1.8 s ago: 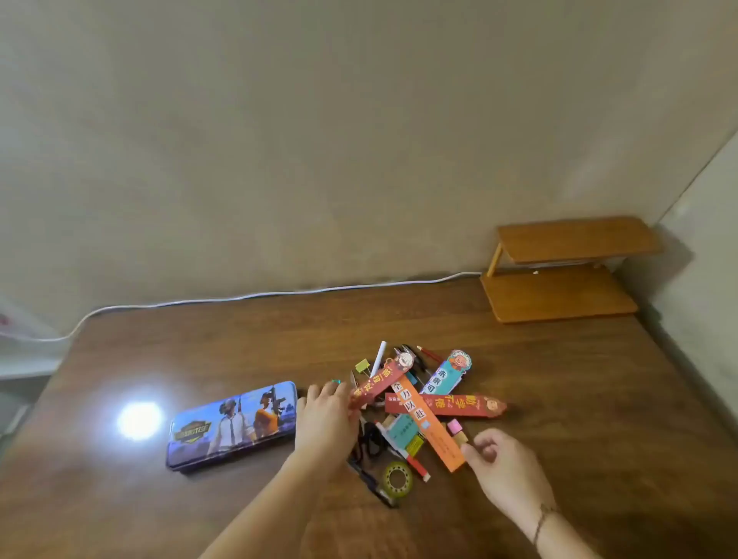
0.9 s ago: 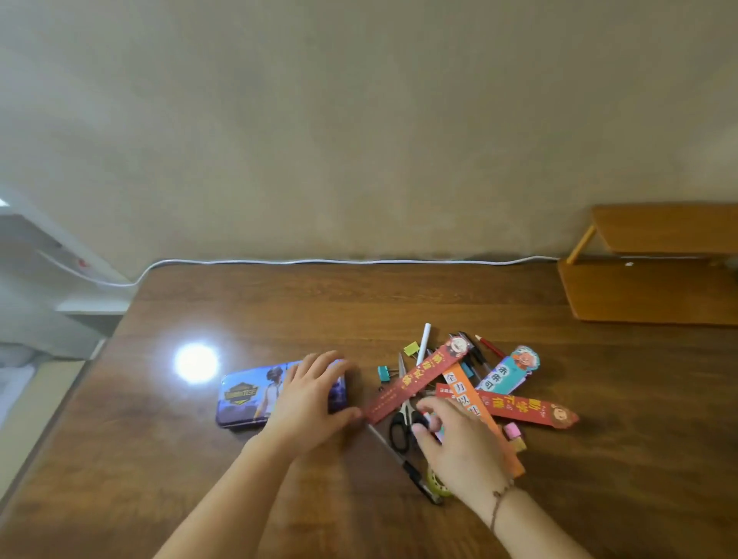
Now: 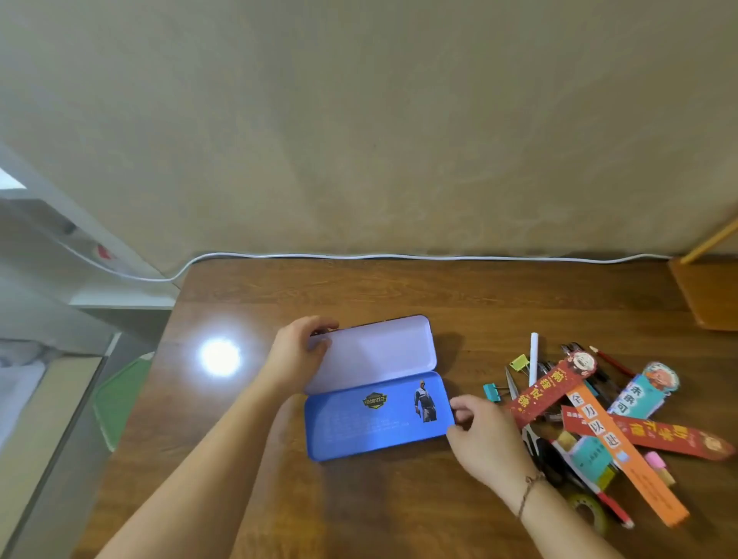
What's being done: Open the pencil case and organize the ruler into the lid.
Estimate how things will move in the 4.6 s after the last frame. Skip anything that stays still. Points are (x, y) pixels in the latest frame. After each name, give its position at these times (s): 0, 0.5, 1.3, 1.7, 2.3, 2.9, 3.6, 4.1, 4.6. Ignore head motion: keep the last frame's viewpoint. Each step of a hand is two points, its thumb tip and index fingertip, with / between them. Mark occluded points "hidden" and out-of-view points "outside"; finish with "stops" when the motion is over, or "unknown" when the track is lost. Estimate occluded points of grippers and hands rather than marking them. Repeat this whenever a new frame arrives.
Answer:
blue tin pencil case: (374, 386) (368, 383) (354, 352) stops
blue inner tray: (378, 416) (375, 414) (370, 396) (372, 468) (361, 469) stops
red paper ruler with white cartoon top: (550, 390) (550, 390) (550, 390) (550, 390) (537, 394) (494, 391) (561, 405) (539, 402) hidden
orange paper ruler: (624, 452) (624, 452) (624, 452) (624, 452) (613, 445) (641, 428) (539, 428) (519, 438) (561, 430)
red paper ruler with yellow lettering: (649, 433) (649, 433) (649, 433) (649, 433) (649, 433) (649, 433) (649, 433) (616, 394) (587, 442)
left hand: (323, 343)/(335, 328) (347, 384)/(350, 380) (331, 359)/(335, 366) (341, 438)/(338, 443) (510, 424)/(495, 402) (524, 434)/(525, 418) (582, 469)/(583, 463) (560, 472)/(557, 448) (593, 443)/(599, 440)
right hand: (451, 422)/(441, 404) (440, 387)/(444, 403) (440, 375)/(440, 388) (433, 439)/(436, 448) (676, 516)/(693, 502) (697, 504)/(692, 498) (640, 464)/(628, 461) (646, 407)/(650, 407) (671, 490)/(674, 496)

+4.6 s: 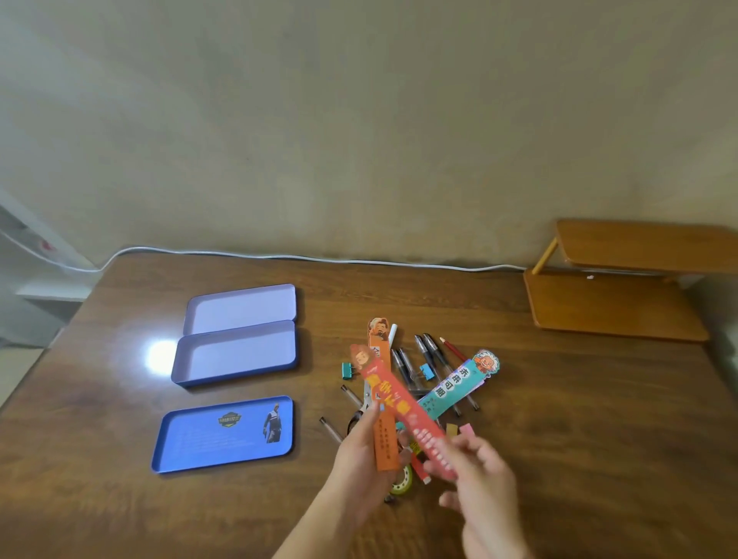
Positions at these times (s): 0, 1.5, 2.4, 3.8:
orange paper ruler: (383, 398) (377, 383) (365, 392) (375, 392)
red paper ruler with yellow lettering: (404, 409) (391, 406) (379, 398) hidden
teal paper ruler: (447, 393) (450, 403) (389, 415) (403, 439)
purple paper ruler: hidden (424, 411) (444, 398) (397, 409)
left hand: (381, 398)/(403, 403) (383, 409)/(395, 411) (376, 426)/(380, 416) (383, 424)/(399, 422)
right hand: (435, 437)/(441, 444) (470, 389)/(464, 401) (449, 405)/(448, 418) (402, 409)/(401, 418)

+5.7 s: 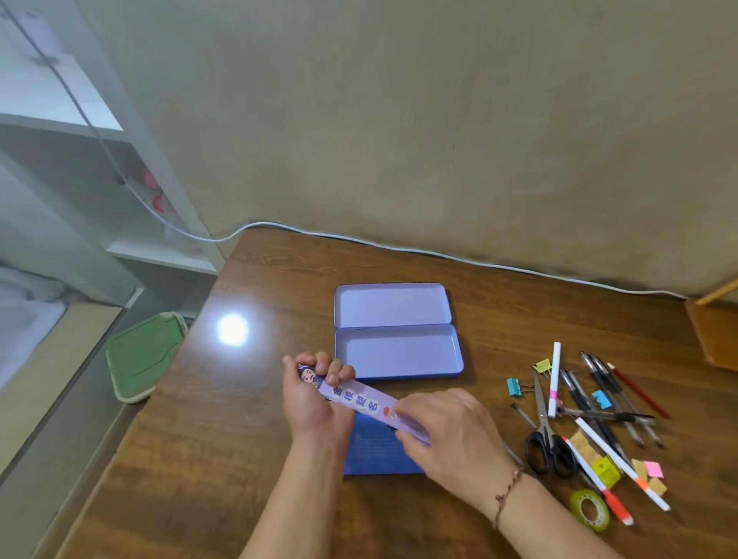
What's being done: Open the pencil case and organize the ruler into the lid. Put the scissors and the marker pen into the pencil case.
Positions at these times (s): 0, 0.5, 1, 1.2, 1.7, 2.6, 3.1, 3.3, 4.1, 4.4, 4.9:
blue tin pencil case: (397, 331) (397, 331) (397, 331) (397, 331) (397, 331) (417, 350) (420, 350) (420, 350) (413, 349) (412, 349) (418, 359)
purple paper ruler: (367, 402) (386, 359) (386, 343) (393, 343) (401, 338) (427, 371) stops
black-handled scissors: (544, 429) (544, 429) (544, 429) (544, 429) (544, 429) (536, 419) (486, 383) (454, 374) (405, 381) (402, 385) (407, 399)
left hand: (295, 351)/(313, 365) (310, 328)/(320, 322) (350, 349)/(350, 320) (356, 352)/(355, 319) (357, 351)/(357, 325) (379, 384)/(376, 352) (466, 389)/(459, 369) (443, 404)/(428, 365) (411, 412)/(391, 377) (404, 415)/(394, 370) (406, 420)/(398, 347)
right hand: (395, 433)/(395, 416) (427, 385)/(422, 370) (420, 352)/(414, 347) (427, 359)/(426, 348) (441, 337)/(446, 337) (523, 414)/(540, 409) (494, 381)/(496, 383) (461, 370)/(460, 369) (434, 367)/(439, 376) (470, 372)/(474, 360) (486, 419)/(488, 398)

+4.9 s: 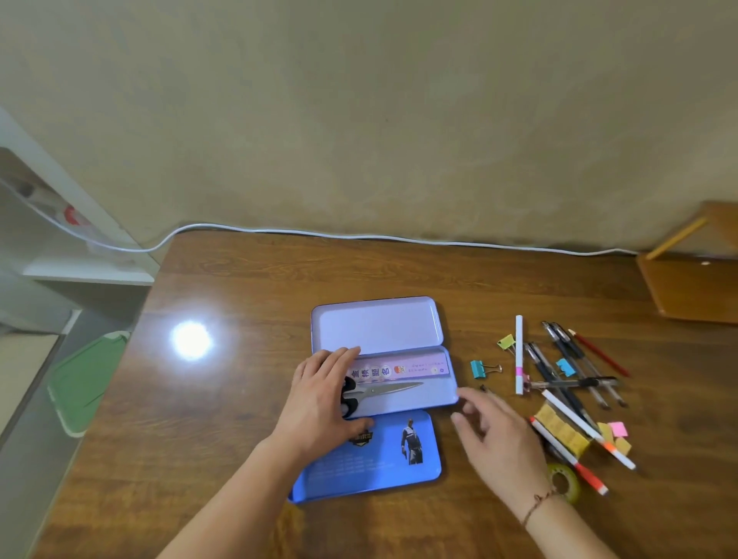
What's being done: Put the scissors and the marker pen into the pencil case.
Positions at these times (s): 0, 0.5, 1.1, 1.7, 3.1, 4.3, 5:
white marker with pink band: (519, 354) (520, 349) (393, 373) (386, 366) (404, 367) stops
white marker with orange band: (588, 429) (588, 429) (588, 429) (588, 429) (529, 390) (409, 373) (409, 373)
white marker with red cap: (567, 455) (567, 455) (567, 455) (567, 455) (567, 455) (563, 444) (592, 456)
left hand: (373, 423)/(357, 347) (384, 433)/(368, 348) (334, 363)/(341, 350) (356, 369)/(355, 359) (528, 385)/(530, 382) (377, 369)/(377, 354) (395, 415)/(396, 392)
right hand: (454, 411)/(454, 387) (508, 370)/(526, 383) (436, 375)/(441, 377) (417, 365)/(428, 374) (571, 406)/(571, 390) (560, 477)/(559, 468) (584, 462)/(589, 458)

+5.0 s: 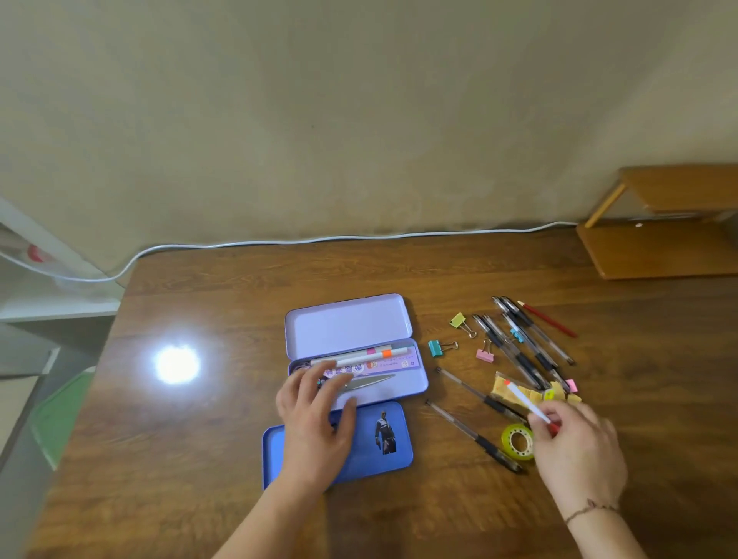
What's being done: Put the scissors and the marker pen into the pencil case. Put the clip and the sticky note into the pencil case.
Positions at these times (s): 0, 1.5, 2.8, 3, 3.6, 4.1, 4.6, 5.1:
white marker with red cap: (535, 409) (360, 363) (369, 366) stops
yellow binder clip: (459, 320) (459, 320) (459, 320) (459, 320) (459, 320) (459, 320) (462, 328) (408, 359)
left hand: (350, 397)/(351, 375) (334, 367)/(335, 362) (379, 406)/(362, 339) (379, 411)/(365, 342) (473, 377)/(469, 359) (502, 352)/(496, 351) (395, 367)/(411, 355) (343, 353)/(366, 335)
right hand: (530, 416)/(535, 412) (384, 364)/(389, 349) (492, 457)/(502, 443) (494, 468)/(494, 468) (532, 374)/(530, 361) (529, 343)/(518, 332) (459, 321)/(456, 317) (410, 358)/(412, 359)

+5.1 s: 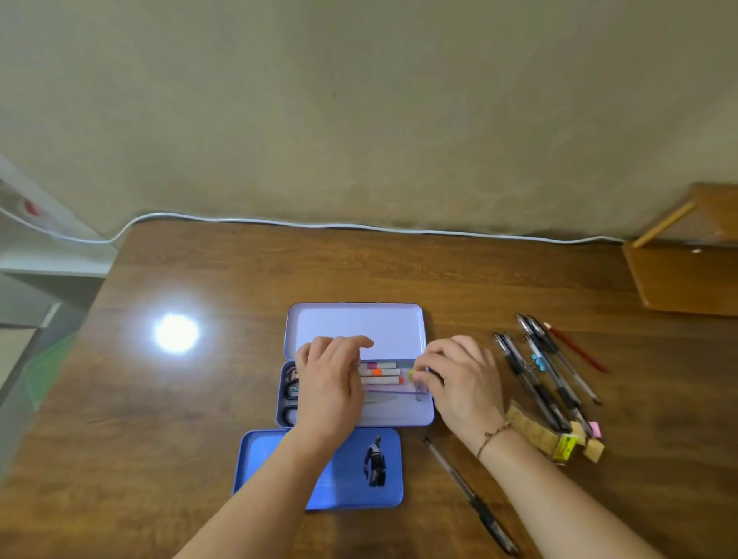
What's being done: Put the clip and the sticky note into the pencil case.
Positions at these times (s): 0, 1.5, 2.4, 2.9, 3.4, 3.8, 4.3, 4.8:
light blue binder clip: (539, 362) (539, 362) (539, 362) (538, 359) (542, 367) (436, 385) (409, 386) (409, 388)
left hand: (340, 364)/(369, 344) (405, 390)/(405, 368) (423, 440)/(404, 419) (416, 429)/(403, 421) (421, 430)/(408, 417) (394, 411)/(388, 401) (394, 412)/(384, 399) (404, 421)/(395, 392)
right hand: (416, 375)/(417, 378) (426, 412)/(424, 385) (417, 374)/(416, 379) (532, 363)/(529, 347) (542, 370)/(537, 360) (445, 386)/(443, 374) (421, 375)/(419, 380) (416, 397)/(419, 389)

